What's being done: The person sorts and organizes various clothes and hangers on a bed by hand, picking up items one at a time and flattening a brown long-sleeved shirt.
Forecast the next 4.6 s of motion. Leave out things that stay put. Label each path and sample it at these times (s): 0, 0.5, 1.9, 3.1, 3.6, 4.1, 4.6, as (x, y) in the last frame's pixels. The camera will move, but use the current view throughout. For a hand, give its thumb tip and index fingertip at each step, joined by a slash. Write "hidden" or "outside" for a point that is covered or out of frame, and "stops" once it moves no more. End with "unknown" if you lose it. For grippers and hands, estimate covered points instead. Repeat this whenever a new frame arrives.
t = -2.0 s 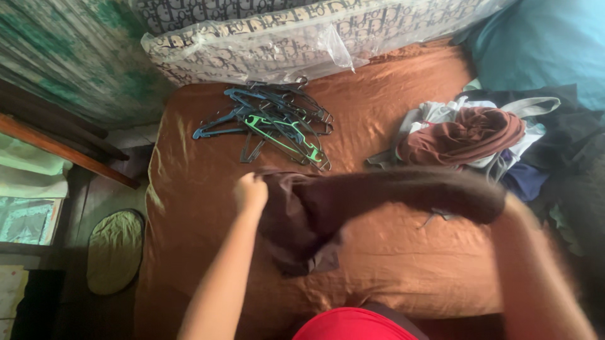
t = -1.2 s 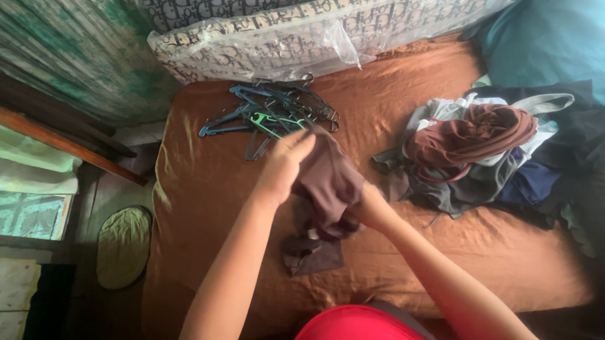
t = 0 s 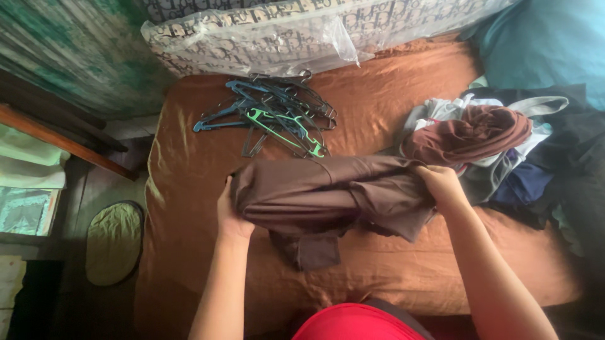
brown long-sleeved shirt: (326, 196) (341, 187) (374, 206) (382, 205) (376, 210) (377, 209) (338, 213)
left hand: (233, 176)/(252, 168) (367, 193)/(382, 174) (359, 209)/(363, 189) (392, 224)/(404, 195) (360, 213)/(368, 190) (383, 221)/(390, 193) (274, 192)/(277, 188)
right hand: (416, 169)/(412, 173) (337, 195)/(328, 190) (365, 168)/(365, 161) (373, 173)/(361, 172) (369, 177)/(362, 171) (357, 183)/(353, 173) (368, 180)/(367, 167)

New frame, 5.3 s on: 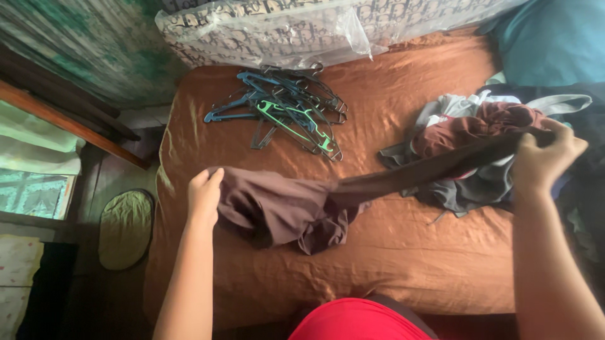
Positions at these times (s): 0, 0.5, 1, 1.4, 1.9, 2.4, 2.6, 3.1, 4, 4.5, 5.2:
brown long-sleeved shirt: (298, 206) (321, 207) (345, 170) (309, 158) (308, 147) (281, 158) (273, 159) (237, 116) (283, 129) (337, 206) (337, 197)
left hand: (221, 170)/(226, 171) (309, 158)/(317, 146) (293, 222)/(275, 185) (219, 150)/(216, 144) (222, 118)/(216, 111) (189, 124)/(196, 114) (146, 135)/(165, 126) (91, 113)/(76, 104) (288, 26)/(282, 5) (267, 223)/(258, 209) (240, 239)/(241, 246)
right hand: (528, 141)/(537, 126) (312, 180)/(315, 134) (392, 77)/(378, 75) (415, 70)/(402, 71) (389, 70)/(377, 66) (362, 123)/(364, 118) (368, 99)/(371, 98) (326, 36)/(337, 23) (386, 164)/(373, 158) (411, 239)/(410, 243) (423, 229)/(422, 231)

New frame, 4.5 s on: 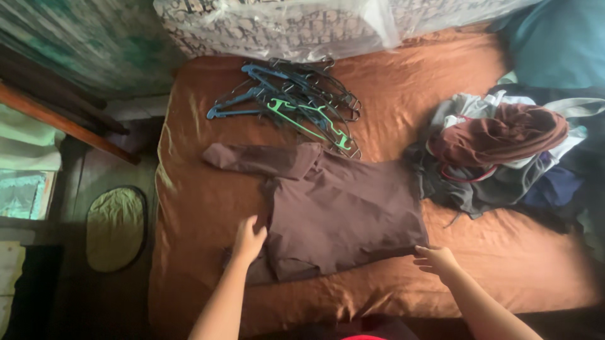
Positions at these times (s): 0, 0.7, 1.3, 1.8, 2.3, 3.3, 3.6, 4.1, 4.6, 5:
brown long-sleeved shirt: (340, 210) (340, 201) (340, 199) (340, 210) (342, 211) (333, 225) (336, 219) (339, 217) (331, 225) (334, 224)
left hand: (267, 230)/(256, 214) (238, 247)/(239, 254) (237, 190)/(248, 180) (283, 255)/(273, 238) (271, 239)/(267, 234) (276, 224)/(270, 214) (297, 197)/(290, 182) (292, 198)/(283, 182) (289, 256)/(276, 243) (289, 254)/(276, 246)
right hand: (417, 244)/(415, 247) (429, 233)/(427, 234) (431, 223)/(423, 226) (405, 247)/(414, 240) (415, 245)/(423, 243) (337, 179)/(340, 181) (334, 182)/(333, 182) (392, 164)/(394, 159) (335, 187)/(342, 166) (350, 171)/(349, 169)

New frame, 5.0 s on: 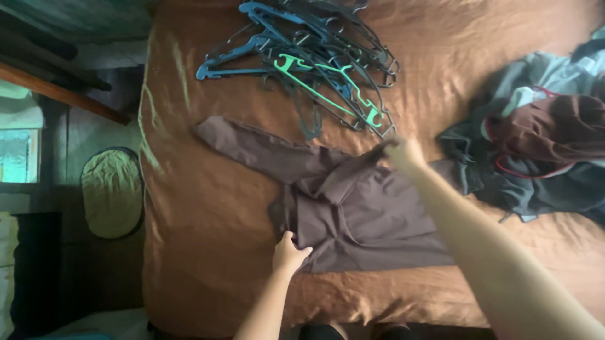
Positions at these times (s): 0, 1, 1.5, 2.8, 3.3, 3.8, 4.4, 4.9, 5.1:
brown long-sleeved shirt: (364, 215) (364, 210) (367, 211) (364, 218) (369, 225) (371, 227) (371, 232) (369, 226) (376, 228)
left hand: (310, 247)/(294, 236) (284, 251)/(284, 248) (289, 251)/(287, 238) (291, 273)/(278, 250) (280, 278)/(279, 257) (306, 264)/(300, 256) (291, 223)/(284, 218) (298, 197)/(287, 185) (301, 200)/(290, 196)
right hand: (387, 149)/(385, 145) (502, 212)/(496, 207) (459, 232)/(459, 228) (465, 243)/(480, 250) (470, 253)/(482, 249) (484, 252)/(505, 253) (466, 217)/(470, 207) (448, 201)/(450, 180) (463, 194)/(465, 187)

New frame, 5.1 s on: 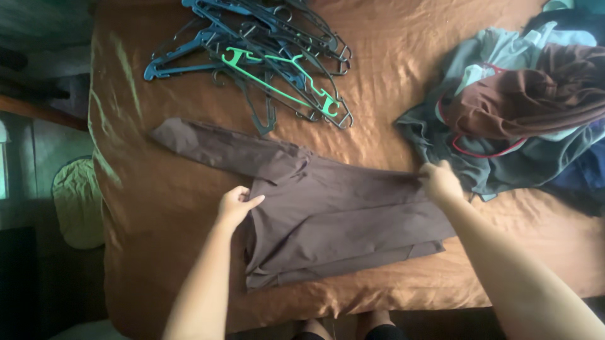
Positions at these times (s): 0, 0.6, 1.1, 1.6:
brown long-sleeved shirt: (338, 222) (339, 241) (339, 244) (351, 241)
left hand: (262, 201)/(251, 197) (270, 268)/(259, 258) (272, 269)/(269, 271) (277, 202)/(281, 198)
right hand: (420, 181)/(423, 173) (392, 201)/(391, 198) (287, 209)/(293, 192) (335, 265)/(322, 265)

